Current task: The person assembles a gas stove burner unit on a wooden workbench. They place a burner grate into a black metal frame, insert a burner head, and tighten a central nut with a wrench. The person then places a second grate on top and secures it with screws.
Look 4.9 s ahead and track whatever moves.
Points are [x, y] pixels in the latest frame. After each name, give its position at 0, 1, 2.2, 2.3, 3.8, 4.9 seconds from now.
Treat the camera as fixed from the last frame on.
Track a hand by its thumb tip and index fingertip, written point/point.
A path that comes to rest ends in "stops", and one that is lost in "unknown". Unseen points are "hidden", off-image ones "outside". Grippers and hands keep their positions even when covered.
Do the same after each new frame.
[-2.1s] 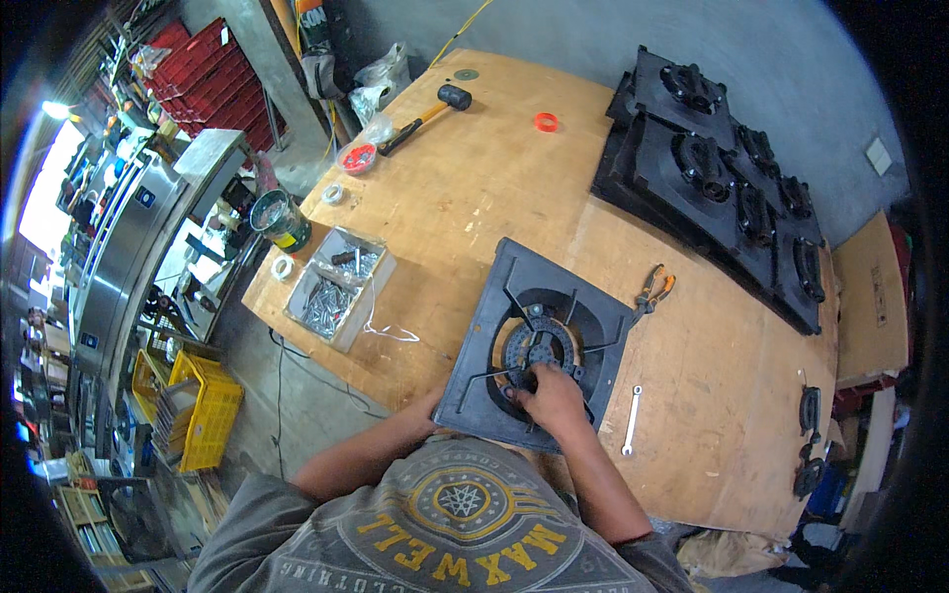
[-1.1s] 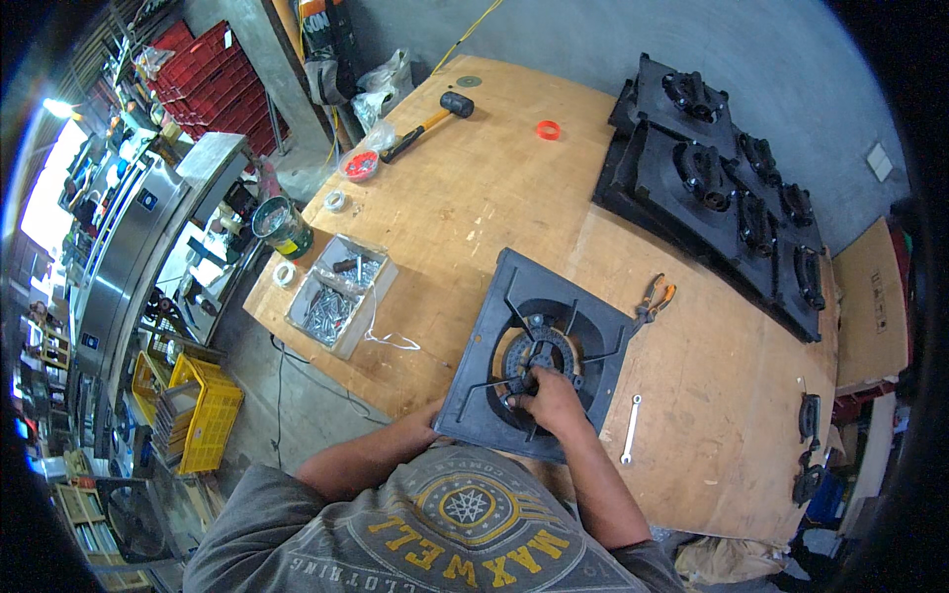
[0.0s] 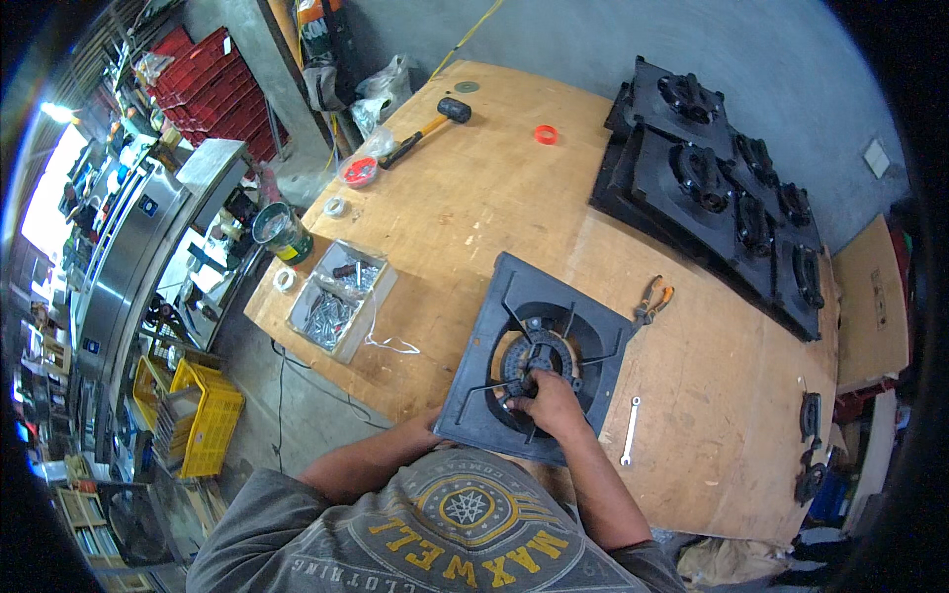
black square gas stove frame with burner: [537, 360] [536, 364] [538, 366] [538, 365] [526, 338] [539, 367]
left hand: [504, 415]/[513, 405] [502, 415]/[509, 401] [507, 417]/[513, 399] [508, 416]/[514, 398] [494, 428]/[504, 387] [451, 383]/[448, 365]
right hand: [512, 404]/[532, 384] [503, 408]/[523, 401] [509, 411]/[529, 410] [509, 411]/[530, 410] [534, 396]/[546, 385] [530, 398]/[549, 404]

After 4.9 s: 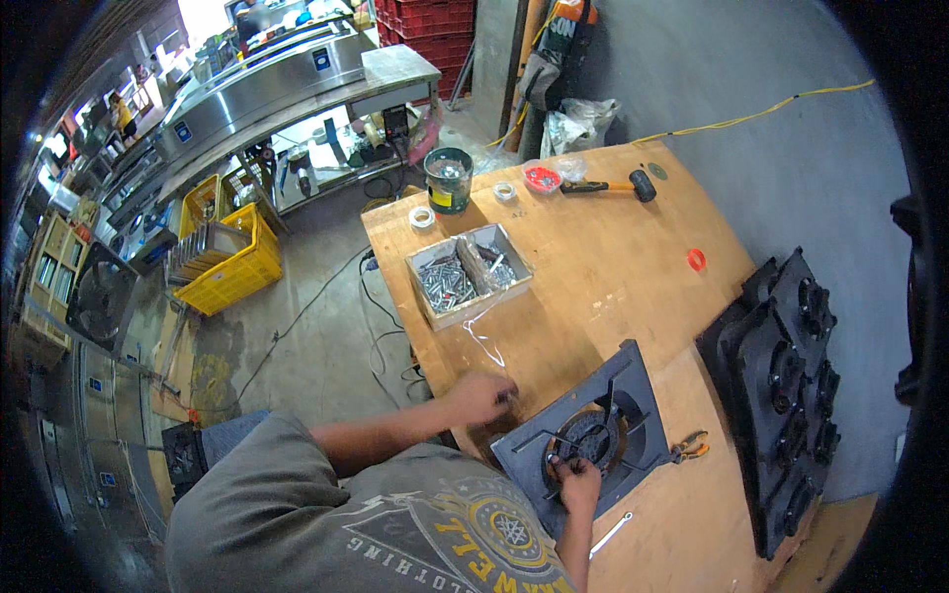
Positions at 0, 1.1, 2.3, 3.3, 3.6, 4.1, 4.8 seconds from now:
small silver bolt: hidden hidden [574, 474] [575, 459] [575, 454] [571, 456] [593, 436]
left hand: [507, 407]/[513, 390] [448, 293]/[451, 288] [577, 474]/[588, 456] [528, 438]/[539, 436] [556, 455]/[574, 449] [566, 457]/[596, 447] [590, 446]/[592, 432]
right hand: [556, 460]/[565, 474] [559, 469]/[568, 469] [620, 458]/[613, 463] [614, 481]/[619, 481] [586, 466]/[576, 473] [573, 455]/[557, 451] [634, 479]/[637, 472]

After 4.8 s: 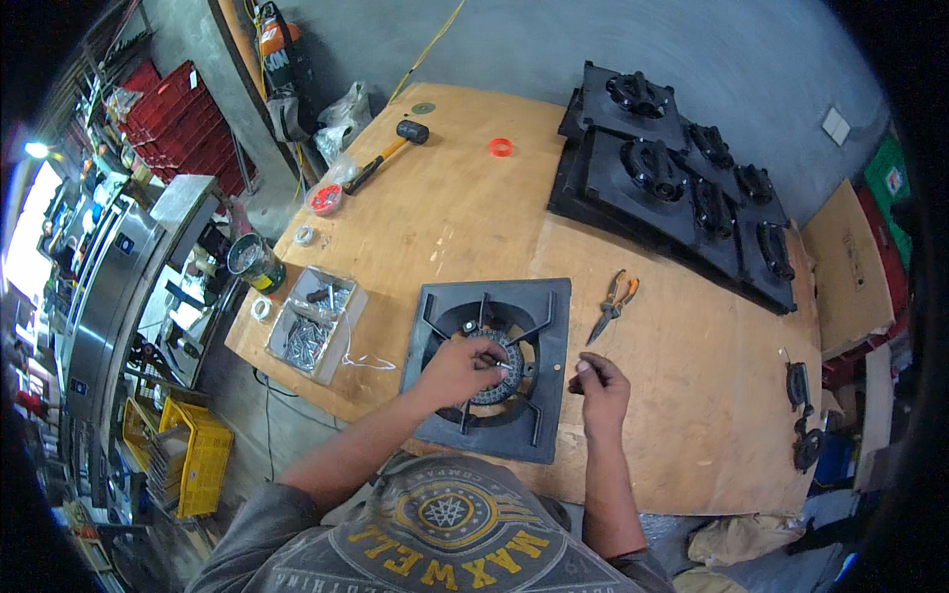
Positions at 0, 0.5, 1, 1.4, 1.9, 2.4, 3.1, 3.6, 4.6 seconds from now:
small silver bolt: [501, 365] [523, 368] hidden hidden hidden hidden hidden hidden hidden
left hand: [504, 375]/[499, 361] [523, 373]/[524, 361] [526, 378]/[520, 365] [523, 375]/[517, 367] [521, 375]/[519, 361] [520, 372]/[514, 361] [522, 373]/[521, 363] [524, 373]/[520, 363] [516, 374]/[513, 360]
right hand: [577, 366]/[577, 358] [544, 371]/[537, 368] [543, 382]/[538, 376] [532, 375]/[525, 368] [530, 374]/[519, 369] [526, 366]/[511, 368] [539, 369]/[517, 368] [539, 373]/[520, 370] [529, 364]/[511, 364]

